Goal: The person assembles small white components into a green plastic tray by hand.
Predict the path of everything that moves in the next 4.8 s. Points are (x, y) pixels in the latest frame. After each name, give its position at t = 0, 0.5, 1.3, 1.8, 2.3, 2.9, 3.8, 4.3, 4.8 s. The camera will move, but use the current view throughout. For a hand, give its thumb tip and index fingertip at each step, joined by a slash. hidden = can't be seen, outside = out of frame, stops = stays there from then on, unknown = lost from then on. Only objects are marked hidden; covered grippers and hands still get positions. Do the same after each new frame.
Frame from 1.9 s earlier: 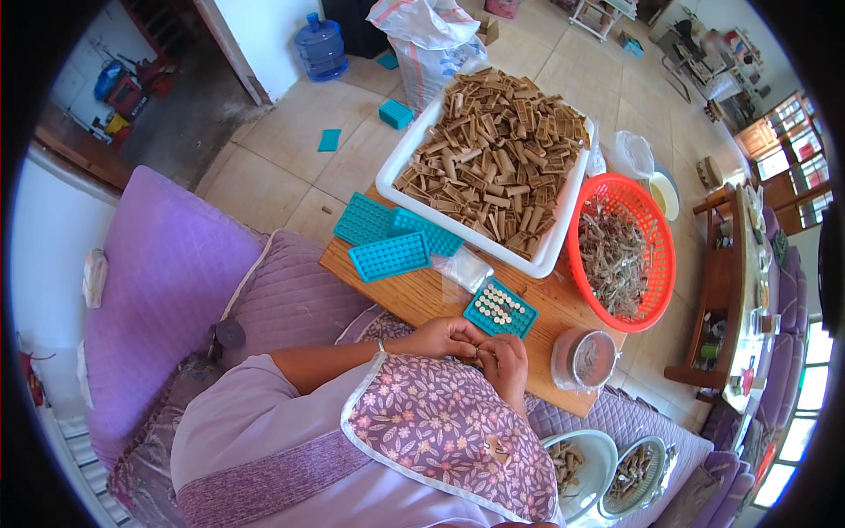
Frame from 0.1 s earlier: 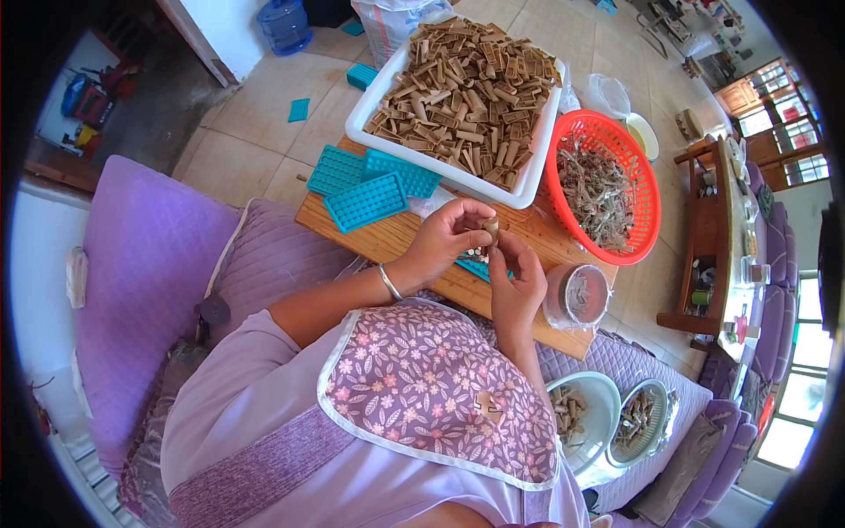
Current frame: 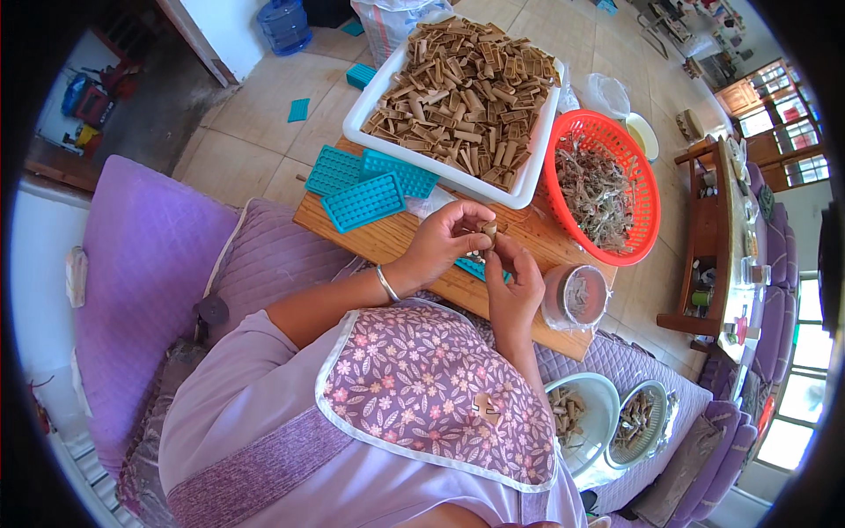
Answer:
brown plastic casing: (487, 235) (506, 265) (498, 300) (506, 287) (497, 288) (519, 298) (511, 299) stops
left hand: (487, 241)/(490, 218) (497, 273)/(509, 253) (491, 301)/(499, 286) (500, 281)/(513, 271) (497, 271)/(509, 268) (519, 285)/(530, 279) (517, 295)/(525, 284) (510, 288)/(519, 280) (510, 291)/(518, 285)
right hand: (489, 255)/(500, 237) (505, 280)/(517, 261) (494, 312)/(507, 302) (559, 298)/(569, 290) (567, 290)/(565, 286) (582, 312)/(590, 303) (528, 303)/(536, 290) stops

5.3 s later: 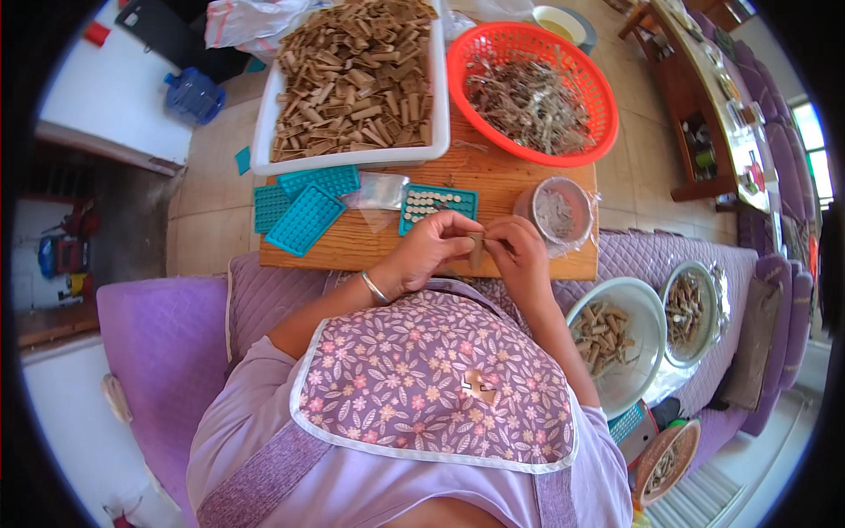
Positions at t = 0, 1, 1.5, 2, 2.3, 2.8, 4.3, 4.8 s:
brown plastic casing half: hidden hidden (369, 108) (395, 138) (413, 159) (447, 201) (427, 222) (436, 228)
small wired LED component: hidden hidden hidden (545, 93) (605, 50) (489, 207) (432, 223) (430, 223)
left hand: (473, 243)/(478, 230) (389, 130)/(395, 123) (356, 116)/(358, 110) (413, 298)/(435, 289) (431, 277)/(449, 261) (455, 211)/(462, 190) (431, 229)/(439, 208) (433, 230)/(440, 215)
right hand: (488, 246)/(490, 236) (501, 256)/(509, 238) (516, 176)/(518, 164) (546, 100)/(548, 96) (613, 54)/(610, 53) (502, 191)/(498, 196) (453, 240)/(444, 220) (459, 243)/(461, 228)

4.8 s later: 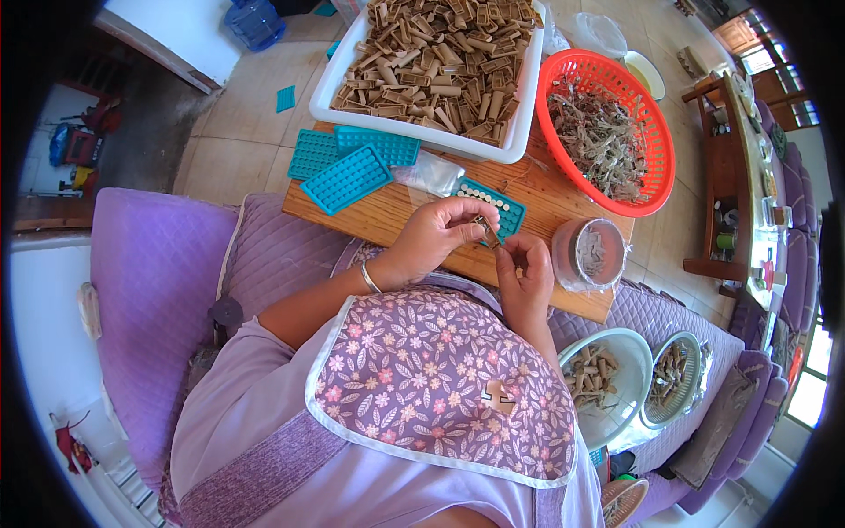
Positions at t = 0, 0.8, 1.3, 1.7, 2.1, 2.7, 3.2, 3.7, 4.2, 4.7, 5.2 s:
brown plastic casing half: (486, 231) (463, 237) (463, 243) (458, 244) (460, 243) (454, 241) (460, 242) (451, 244) (454, 244) (464, 238) (469, 196)
left hand: (485, 233)/(495, 220) (459, 226)/(470, 218) (468, 234)/(474, 224) (463, 232)/(469, 226) (463, 232)/(467, 223) (458, 229)/(465, 224) (462, 230)/(467, 223) (452, 230)/(457, 224) (457, 233)/(461, 226) (465, 227)/(472, 217) (461, 178)/(466, 167)
right hand: (501, 252)/(510, 239) (501, 225)/(504, 219) (478, 239)/(480, 234) (495, 225)/(495, 218) (485, 233)/(489, 227) (490, 225)/(490, 219) (485, 223)/(488, 221) (475, 224)/(473, 220) (466, 235)/(470, 232) (473, 220)/(478, 203) (482, 225)/(496, 210)

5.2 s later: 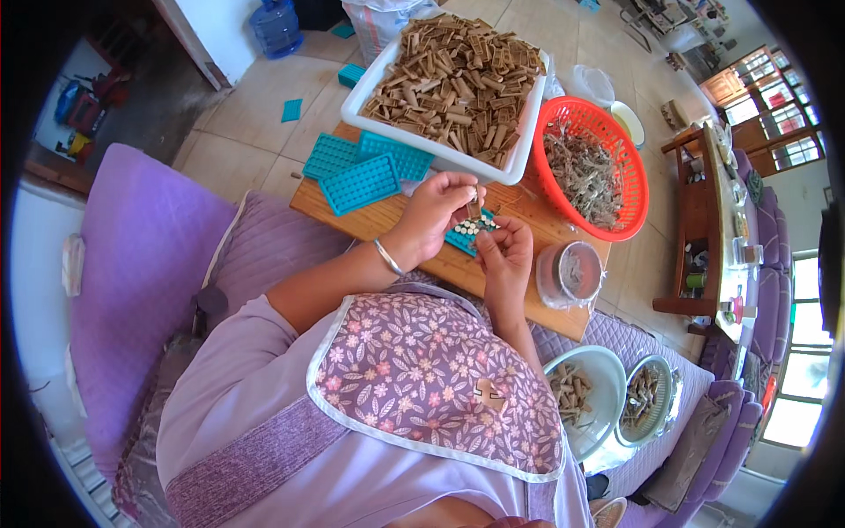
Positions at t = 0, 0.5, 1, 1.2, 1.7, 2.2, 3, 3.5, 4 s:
brown plastic casing half: (473, 207) (465, 230) (445, 245) (435, 250) (439, 251) (439, 258) (435, 260) (486, 245) (483, 249)
brown plastic casing cover: hidden hidden hidden hidden hidden hidden (539, 73) (505, 250) (487, 247)
left hand: (469, 191)/(473, 183) (458, 222)/(461, 214) (441, 234)/(442, 229) (430, 237)/(433, 232) (434, 240)/(436, 235) (438, 246)/(441, 242) (437, 248)/(440, 243) (484, 232)/(486, 225) (481, 249)/(485, 229)
right hand: (482, 233)/(495, 222) (463, 263)/(461, 242) (468, 283)/(483, 258) (480, 289)/(501, 268) (488, 284)/(506, 266) (498, 128)/(495, 123) (545, 84)/(550, 79) (509, 261)/(519, 259) (484, 262)/(494, 253)

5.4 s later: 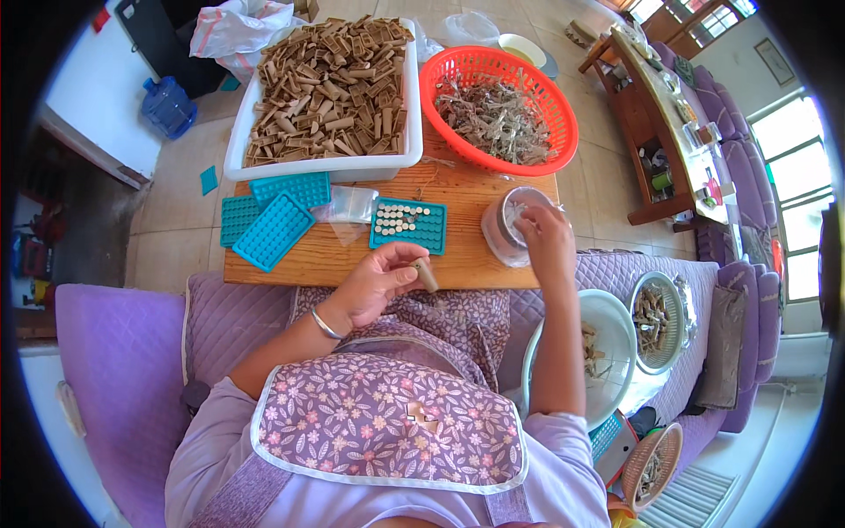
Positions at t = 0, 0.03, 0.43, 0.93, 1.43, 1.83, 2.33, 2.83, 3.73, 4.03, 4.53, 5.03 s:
brown plastic casing half: (425, 275) (423, 274) (404, 272) (413, 272) (404, 277) (406, 281) (408, 276) (405, 280) (396, 276) (437, 299) hidden hidden
brown plastic casing cover: (426, 275) (424, 274) (406, 272) (414, 272) (405, 276) (408, 281) (408, 276) (405, 280) (397, 275) (437, 299) hidden hidden
left hand: (419, 273)/(424, 257) (416, 270)/(422, 256) (398, 258)/(407, 250) (402, 259)/(413, 249) (394, 263)/(403, 252) (400, 271)/(408, 259) (397, 265)/(405, 255) (396, 268)/(404, 258) (386, 271)/(391, 253) (423, 298)/(425, 269) (306, 129)/(305, 125) (290, 118)/(284, 113)
right hand: (510, 233)/(512, 223) (518, 230)/(519, 219) (527, 224)/(516, 215) (453, 257)/(455, 255) (427, 270)/(430, 266) (425, 275)/(428, 272) (424, 267)/(426, 264) (420, 272)/(423, 268) (474, 455)/(491, 451) (440, 316)/(444, 277) (570, 347)/(579, 323) (483, 240)/(486, 224)

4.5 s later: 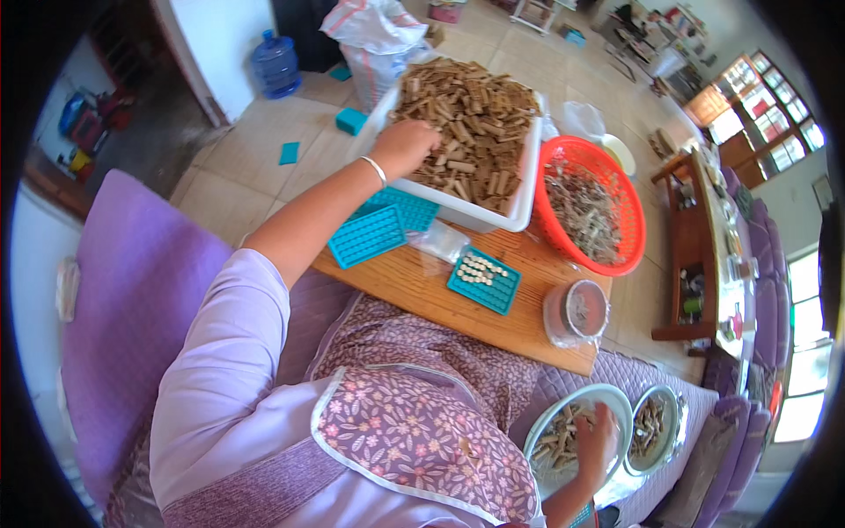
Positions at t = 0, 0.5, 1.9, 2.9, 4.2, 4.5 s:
small wired LED component: hidden hidden (607, 211) (485, 313) (461, 309) (461, 310)
left hand: (428, 155)/(430, 152) (424, 140)/(421, 134) (436, 314)/(445, 302) (478, 322)/(489, 296) (465, 321)/(475, 304) (463, 317)/(474, 303)
right hand: (582, 426)/(596, 408) (550, 313)/(557, 300) (611, 212)/(612, 198) (492, 322)/(496, 315) (477, 334)/(483, 319) (478, 335)/(487, 326)

